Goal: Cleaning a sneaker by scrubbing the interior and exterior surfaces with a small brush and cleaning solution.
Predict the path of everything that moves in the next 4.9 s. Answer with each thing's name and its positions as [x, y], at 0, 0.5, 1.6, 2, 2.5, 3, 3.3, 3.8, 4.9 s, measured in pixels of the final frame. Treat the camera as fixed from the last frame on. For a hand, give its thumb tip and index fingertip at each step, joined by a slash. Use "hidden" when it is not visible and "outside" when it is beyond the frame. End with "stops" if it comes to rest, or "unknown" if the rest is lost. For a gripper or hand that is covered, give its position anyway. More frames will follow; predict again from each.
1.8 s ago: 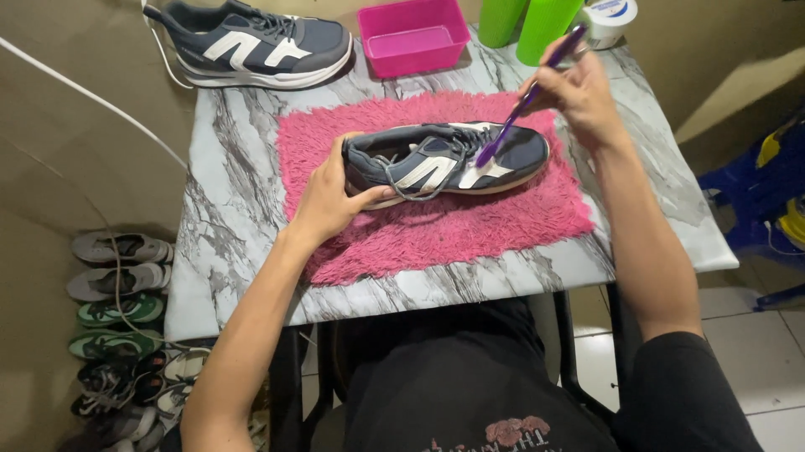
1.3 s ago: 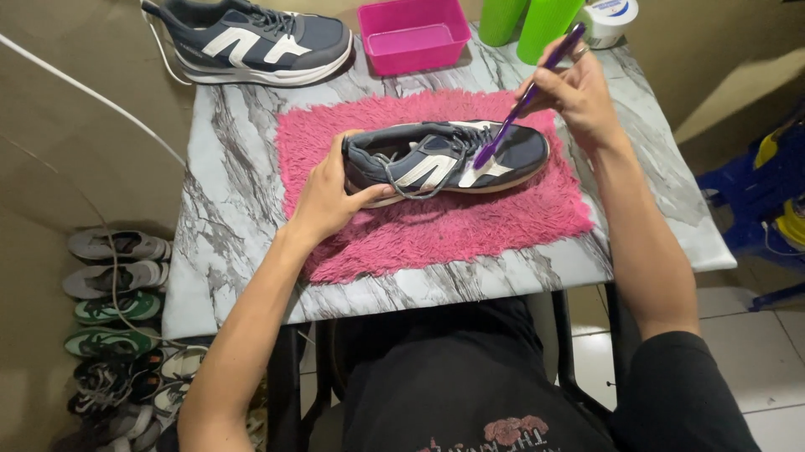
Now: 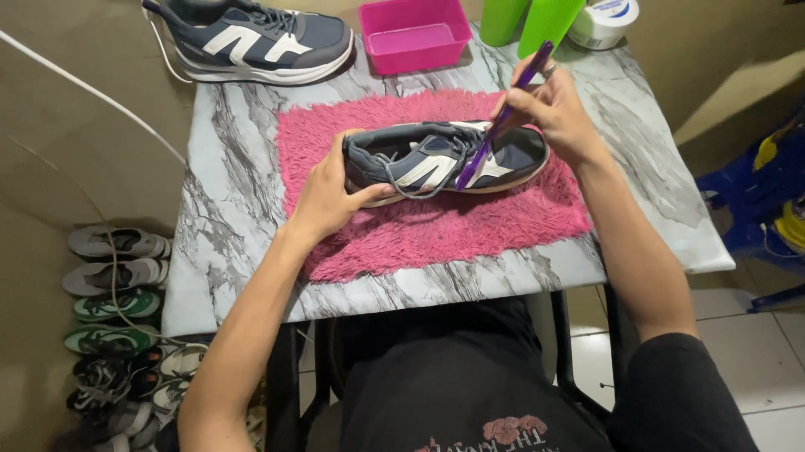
purple toothbrush: [504, 116] [504, 114] [542, 88] [527, 94] [527, 90] [572, 75] [523, 35] [546, 95] [521, 129]
right hand: [507, 90]/[517, 81] [506, 93]/[514, 83] [546, 67]/[557, 59] [529, 76]/[538, 68] [529, 72]/[539, 62] [600, 25]/[586, 38] [551, 67]/[562, 59] [547, 81]/[562, 110] [506, 135]/[542, 122]

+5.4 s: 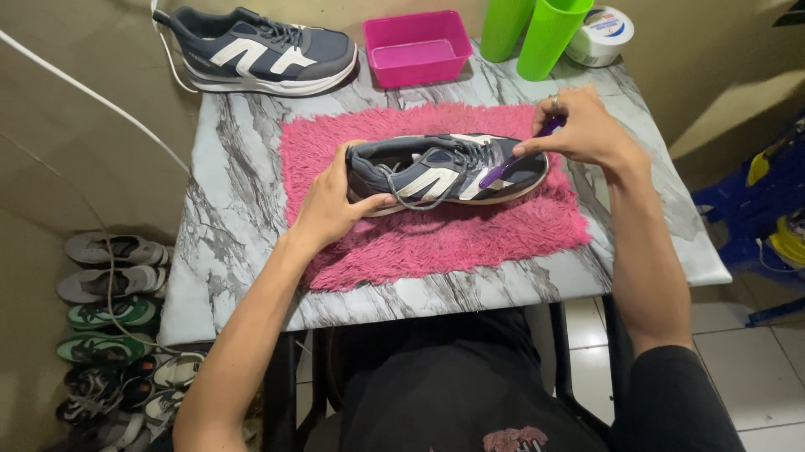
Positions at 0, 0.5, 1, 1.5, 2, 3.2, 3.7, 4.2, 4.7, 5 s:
purple toothbrush: [522, 151] [539, 140] [543, 139] [541, 139] [542, 136] [506, 151] [501, 157] [501, 163] [506, 163] [537, 152]
right hand: [520, 149]/[545, 139] [530, 146]/[549, 137] [533, 144]/[553, 134] [530, 146]/[554, 136] [533, 142]/[556, 131] [503, 156]/[529, 135] [495, 162]/[519, 141] [497, 167]/[525, 146] [505, 168]/[527, 147] [531, 157]/[555, 138]

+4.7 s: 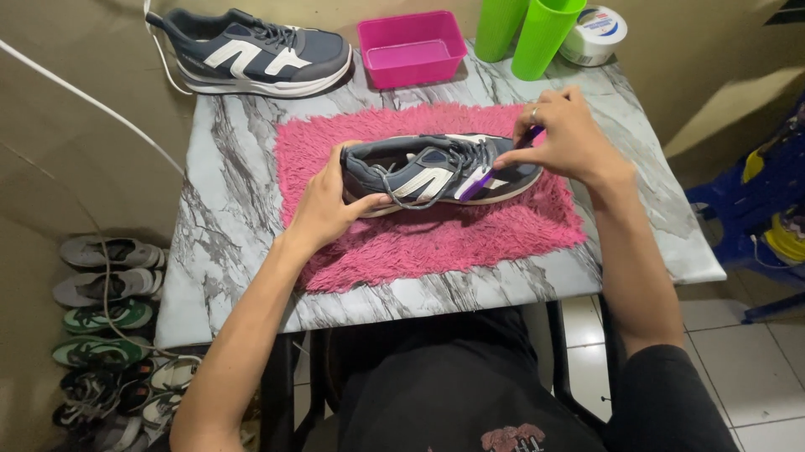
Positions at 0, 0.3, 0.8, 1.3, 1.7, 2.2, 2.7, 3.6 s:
purple toothbrush: [502, 162] [533, 150] [539, 145] [544, 140] [543, 135] [542, 131] [536, 130] [535, 130]
right hand: [501, 167]/[522, 146] [527, 155]/[550, 136] [531, 149]/[552, 133] [536, 145]/[557, 131] [535, 139]/[553, 129] [533, 137]/[546, 128] [527, 139]/[540, 131] [525, 131]/[544, 133]

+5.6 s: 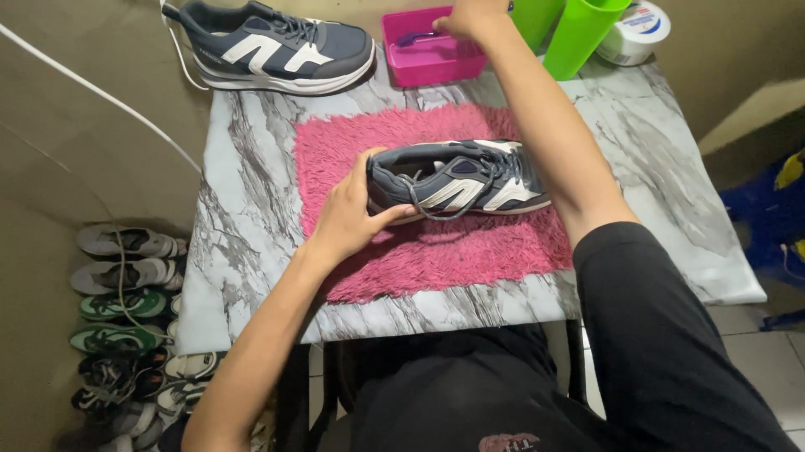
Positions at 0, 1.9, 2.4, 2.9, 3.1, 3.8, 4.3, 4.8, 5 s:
purple toothbrush: [445, 30] [474, 39] [562, 119] [562, 150] [567, 144] [553, 160] [555, 156] [558, 156] [564, 148]
right hand: [430, 26]/[456, 27] [487, 35]/[499, 39] [552, 112]/[577, 121] [549, 148]/[569, 151] [555, 143]/[565, 143] [547, 155]/[568, 152] [546, 154]/[572, 150] [547, 155]/[575, 155] [552, 145]/[576, 143]

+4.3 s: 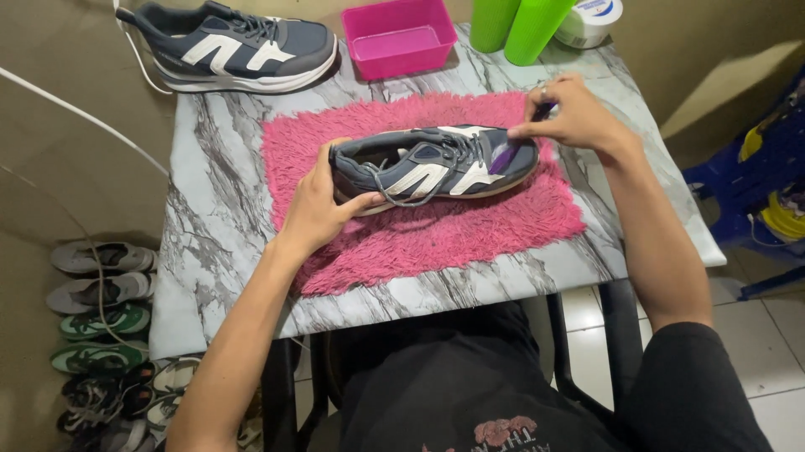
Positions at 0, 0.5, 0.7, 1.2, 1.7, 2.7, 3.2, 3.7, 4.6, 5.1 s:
purple toothbrush: [522, 136] [524, 135] [529, 126] [538, 122] [547, 117] [550, 118] [540, 122] [536, 125] stops
right hand: [513, 134]/[538, 128] [513, 135]/[540, 132] [517, 125]/[541, 121] [528, 125]/[548, 117] [534, 119]/[552, 113] [536, 117]/[556, 112] [529, 119]/[545, 117] [525, 122]/[544, 125] [527, 131]/[539, 130] [522, 124]/[537, 123]

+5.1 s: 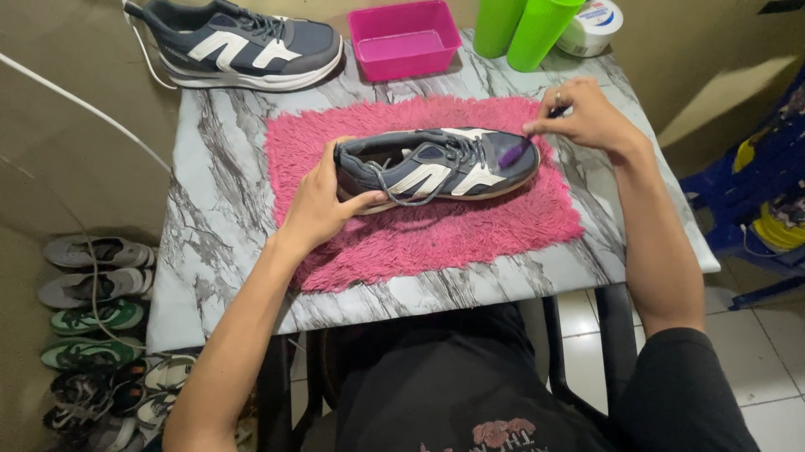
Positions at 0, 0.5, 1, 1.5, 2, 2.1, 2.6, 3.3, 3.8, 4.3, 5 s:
purple toothbrush: [535, 134] [536, 124] [530, 125] [530, 120] [536, 125] [533, 119] [530, 119] [550, 142] [549, 137] [549, 130] [535, 133]
right hand: [523, 128]/[538, 128] [526, 125]/[542, 122] [518, 116]/[534, 118] [518, 111]/[535, 119] [523, 120]/[543, 124] [523, 115]/[541, 118] [521, 113]/[544, 124] [538, 136]/[555, 140] [536, 134]/[552, 137] [537, 127]/[556, 133] [524, 130]/[542, 129]

